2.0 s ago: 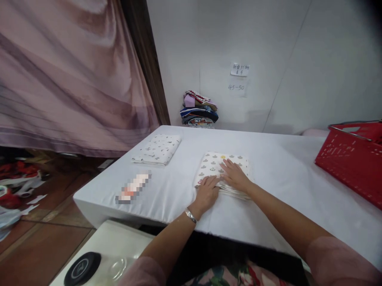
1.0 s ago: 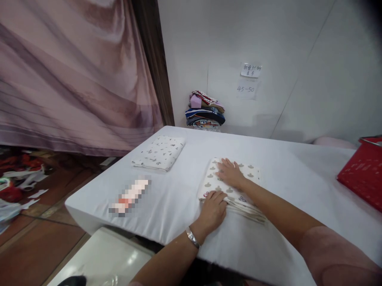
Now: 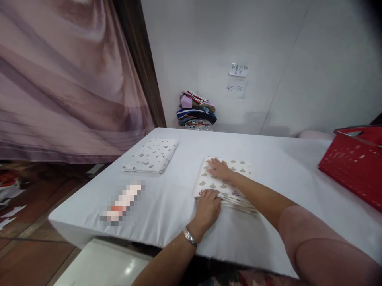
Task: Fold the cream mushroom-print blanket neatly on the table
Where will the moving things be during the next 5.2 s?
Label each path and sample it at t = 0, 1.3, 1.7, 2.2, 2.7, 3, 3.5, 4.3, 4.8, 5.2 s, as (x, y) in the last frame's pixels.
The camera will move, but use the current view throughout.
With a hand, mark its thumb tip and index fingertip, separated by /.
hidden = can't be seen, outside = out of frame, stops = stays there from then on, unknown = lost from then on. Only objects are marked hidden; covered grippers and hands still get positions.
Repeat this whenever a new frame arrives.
cream mushroom-print blanket: (224, 180) (228, 180) (230, 180) (231, 180) (232, 180) (231, 181) (231, 181) (231, 180) (229, 182) (230, 179)
left hand: (219, 203)/(222, 203) (220, 204)/(222, 203) (221, 203)/(223, 203) (219, 203)/(223, 197) (213, 200)/(217, 194) (198, 197)/(202, 191) (197, 197)/(198, 196) (203, 197)/(202, 195) (201, 195)/(202, 196) (202, 193)/(202, 195)
right hand: (207, 170)/(208, 162) (254, 187)/(248, 183) (256, 207)/(248, 200) (257, 209)/(249, 201) (247, 210)/(237, 199) (246, 211)/(237, 199) (238, 208)/(231, 196) (224, 198)/(221, 193) (222, 174)/(218, 170) (211, 164)/(210, 161)

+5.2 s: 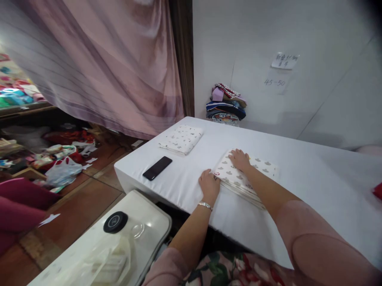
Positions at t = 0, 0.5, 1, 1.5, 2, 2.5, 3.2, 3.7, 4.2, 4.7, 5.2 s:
cream mushroom-print blanket: (247, 174) (246, 175) (246, 174) (246, 176) (245, 173) (248, 175) (246, 176) (247, 176) (248, 176) (252, 181) (252, 181)
left hand: (217, 179)/(217, 181) (215, 182)/(214, 185) (213, 182)/(214, 184) (213, 181)/(212, 176) (214, 181)/(213, 171) (214, 182)/(219, 178) (218, 187)/(227, 182) (222, 188)/(227, 181) (221, 183)/(222, 178) (233, 200)/(233, 195) (237, 196)/(238, 196)
right hand: (231, 157)/(230, 154) (230, 157)/(231, 152) (230, 158)/(231, 153) (231, 163)/(229, 158) (238, 190)/(234, 188) (238, 192)/(234, 189) (261, 205)/(254, 196) (290, 206)/(286, 202) (264, 196)/(268, 195) (287, 203)/(294, 195) (274, 205)/(268, 200)

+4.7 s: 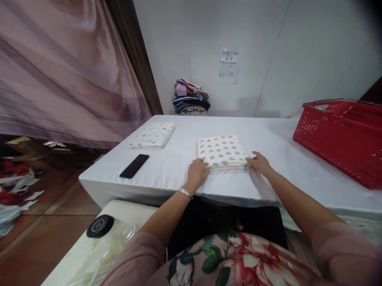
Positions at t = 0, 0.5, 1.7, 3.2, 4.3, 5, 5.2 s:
left hand: (210, 168)/(209, 165) (212, 165)/(213, 165) (216, 166)/(216, 161) (217, 162)/(218, 164) (215, 162)/(217, 165) (215, 160)/(217, 163) (210, 163)/(208, 160)
right hand: (247, 159)/(251, 152) (238, 162)/(235, 161) (238, 162)/(236, 164) (229, 167)/(225, 167) (227, 166)/(224, 165) (217, 167)/(216, 166) (218, 167)/(217, 167)

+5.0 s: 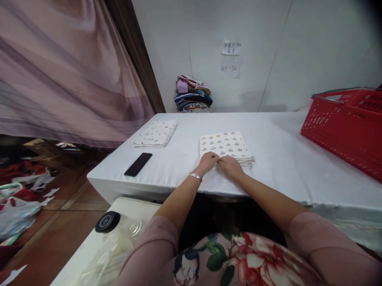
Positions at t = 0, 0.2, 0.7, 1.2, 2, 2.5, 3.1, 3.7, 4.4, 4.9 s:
left hand: (217, 158)/(219, 160) (212, 161)/(210, 157) (204, 162)/(205, 164) (200, 157)/(203, 159) (205, 148)/(208, 146) (206, 147)/(208, 145) (210, 144)/(210, 139) (213, 149)/(212, 145) (223, 166)/(223, 156) (221, 159)/(222, 158)
right hand: (220, 164)/(218, 163) (220, 164)/(219, 164) (211, 166)/(209, 164) (208, 166)/(207, 165) (208, 166)/(207, 166) (205, 163)/(205, 164) (205, 165)/(205, 166) (224, 170)/(217, 167) (259, 162)/(255, 160) (253, 157)/(253, 155)

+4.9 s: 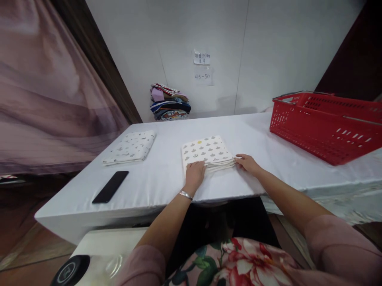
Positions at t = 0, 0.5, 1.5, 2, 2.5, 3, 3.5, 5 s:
cream mushroom-print blanket: (207, 153) (207, 153) (206, 154) (207, 153) (206, 153) (205, 154) (206, 155) (218, 159)
left hand: (205, 166)/(206, 164) (205, 164)/(205, 166) (212, 161)/(211, 160) (219, 159)/(217, 154) (222, 159)/(216, 153) (208, 156)/(206, 153) (198, 163)/(200, 161) (216, 180)/(211, 170)
right hand: (235, 159)/(235, 157) (225, 167)/(221, 165) (229, 166)/(229, 168) (233, 163)/(232, 162) (236, 164)/(232, 163) (220, 158)/(219, 151) (227, 160)/(223, 157) (237, 147)/(234, 139)

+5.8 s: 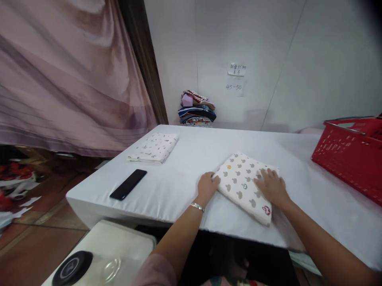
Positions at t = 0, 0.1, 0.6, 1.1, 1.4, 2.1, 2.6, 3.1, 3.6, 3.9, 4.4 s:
left hand: (217, 176)/(215, 173) (218, 173)/(215, 171) (234, 194)/(230, 196) (220, 166)/(222, 168) (227, 156)/(222, 160) (220, 159)/(219, 158) (219, 158)/(217, 156) (218, 158)/(218, 158) stops
right hand: (256, 178)/(259, 172) (262, 177)/(266, 170) (256, 163)/(253, 157) (233, 174)/(232, 167) (233, 174)/(231, 167) (231, 176)/(228, 168) (240, 164)/(239, 158) (244, 158)/(240, 156) (244, 155)/(243, 157) (240, 157)/(238, 155) (239, 155)/(238, 157)

